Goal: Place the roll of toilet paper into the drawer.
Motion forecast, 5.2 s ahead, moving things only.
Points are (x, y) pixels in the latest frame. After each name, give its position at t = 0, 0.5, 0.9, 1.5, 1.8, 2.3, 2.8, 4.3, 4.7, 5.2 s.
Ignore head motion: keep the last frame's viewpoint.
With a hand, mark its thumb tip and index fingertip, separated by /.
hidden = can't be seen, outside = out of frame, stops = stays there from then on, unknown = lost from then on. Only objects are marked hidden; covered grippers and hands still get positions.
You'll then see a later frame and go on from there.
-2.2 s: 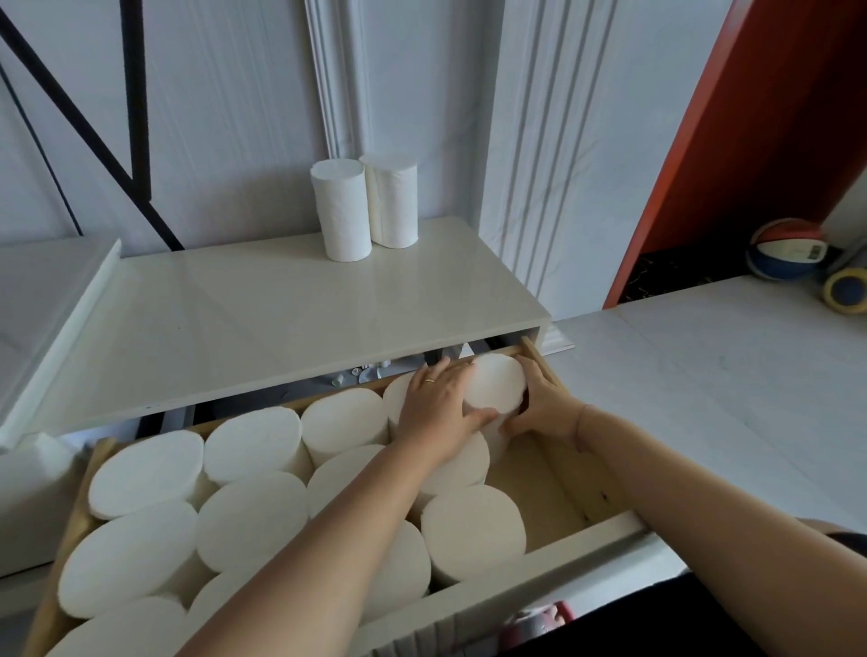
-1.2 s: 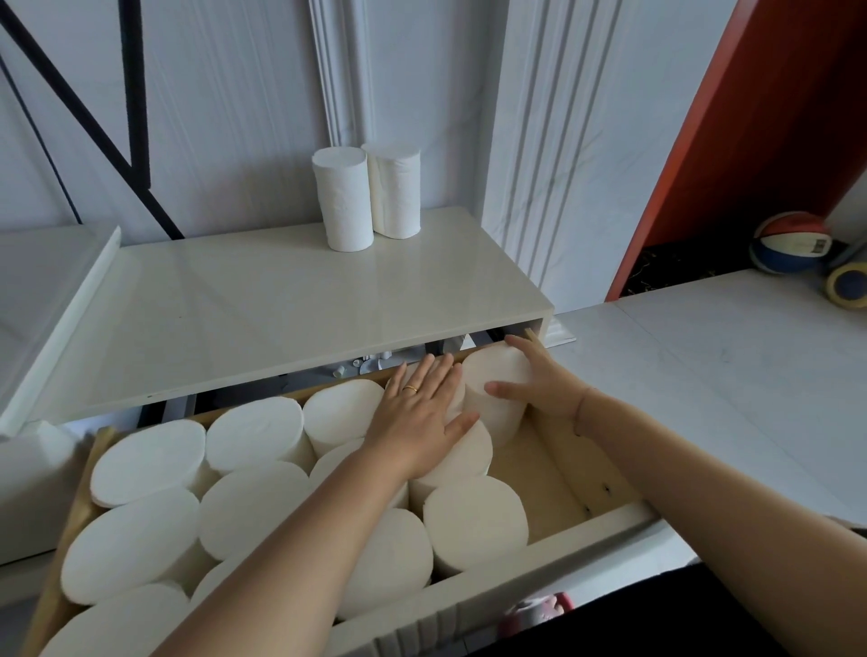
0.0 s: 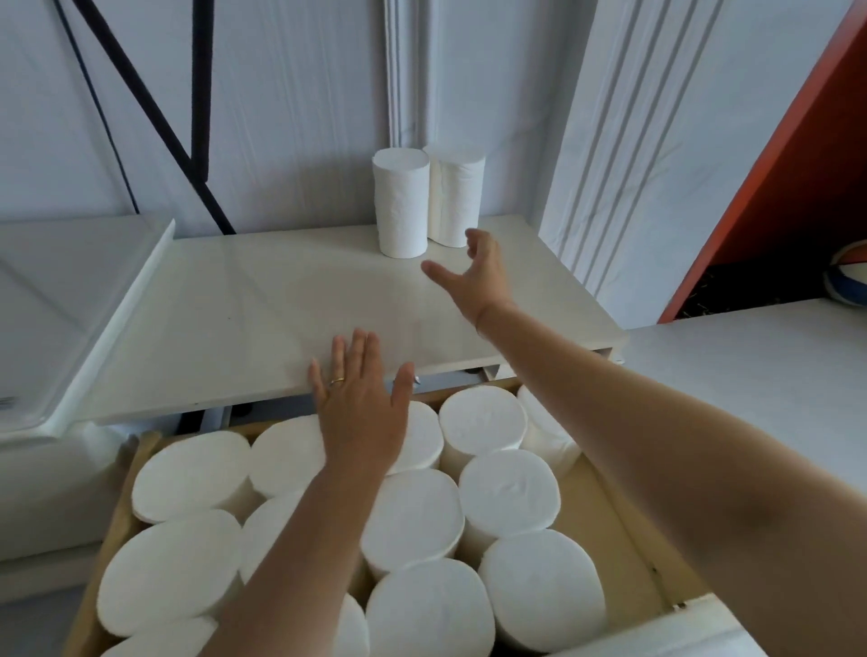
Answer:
white toilet paper roll: (401, 203) (401, 200) (384, 202) (386, 208) (410, 239) (500, 308) (655, 431) (598, 491) (597, 483) (596, 476)
left hand: (406, 363)/(369, 325) (410, 357)/(378, 323) (410, 353)/(378, 322) (412, 354)/(379, 328) (413, 358)/(377, 325) (450, 389)/(413, 341) (554, 477)/(535, 407) (600, 517)/(577, 425) (586, 485)/(575, 421) (594, 495)/(574, 414)
right hand: (424, 260)/(467, 231) (383, 230)/(427, 207) (364, 223)/(421, 192) (360, 212)/(407, 177) (385, 251)/(429, 202) (470, 330)/(512, 260) (632, 457)/(643, 359) (607, 455)/(596, 434) (615, 455)/(626, 439) (607, 455)/(621, 449)

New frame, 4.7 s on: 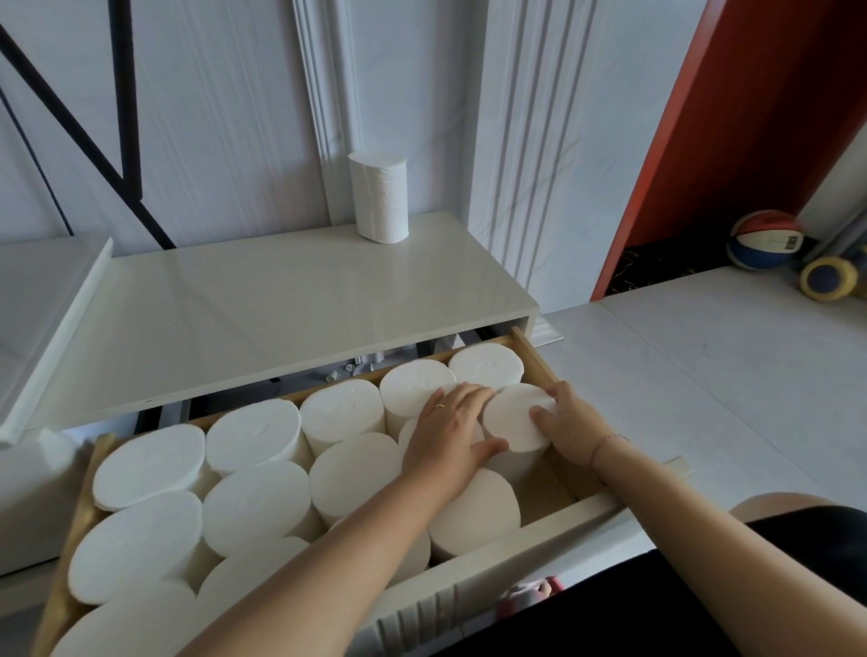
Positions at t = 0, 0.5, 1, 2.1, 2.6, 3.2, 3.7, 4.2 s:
white toilet paper roll: (381, 198) (381, 198) (381, 198) (381, 196) (382, 203) (422, 268) (522, 364) (560, 389)
left hand: (504, 428)/(493, 377) (513, 436)/(493, 373) (478, 416)/(459, 365) (436, 389)/(425, 342) (437, 390)/(426, 345) (426, 380)/(413, 344) (503, 354)/(498, 328) (547, 330)/(536, 308)
right hand: (532, 403)/(543, 391) (526, 405)/(540, 399) (502, 361)/(521, 345) (366, 215)/(415, 199) (364, 223)/(395, 206) (408, 308)/(425, 271) (523, 418)/(513, 355) (587, 311)/(542, 322)

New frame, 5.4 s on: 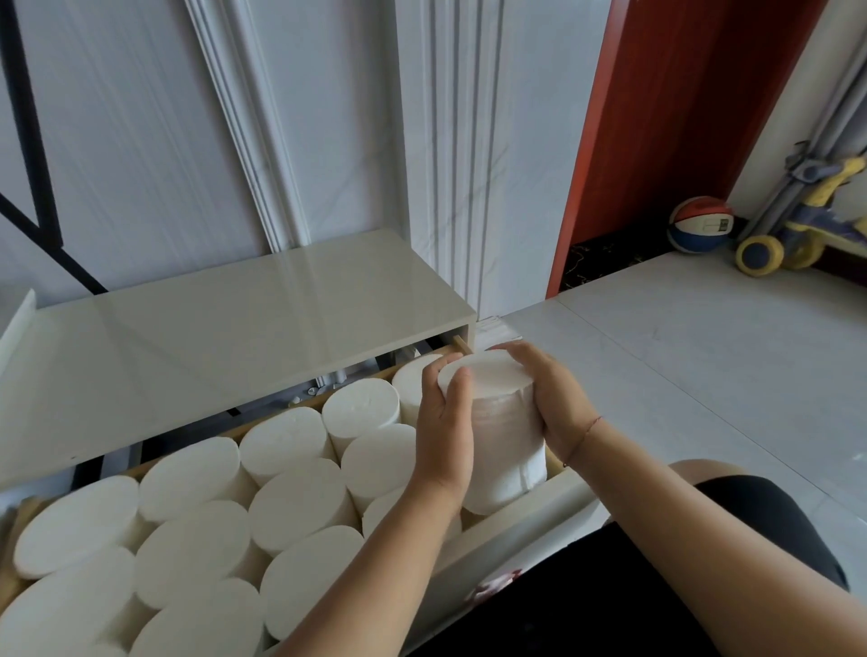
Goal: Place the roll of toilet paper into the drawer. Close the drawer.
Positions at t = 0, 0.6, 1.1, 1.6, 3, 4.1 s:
white toilet paper roll: (497, 427) (506, 459) (507, 463) (507, 477) (448, 417) hidden
wooden drawer with cream front: (293, 535) (293, 535) (293, 535) (293, 535) (295, 499) (283, 443)
left hand: (467, 370)/(472, 351) (480, 429)/(491, 408) (484, 426)/(490, 406) (484, 426)/(489, 408) (231, 493)/(203, 441) (217, 378)/(198, 352)
right hand: (506, 346)/(482, 359) (505, 400)/(482, 413) (506, 396)/(481, 412) (500, 399)/(476, 411) (356, 432)/(378, 370) (330, 338)/(342, 307)

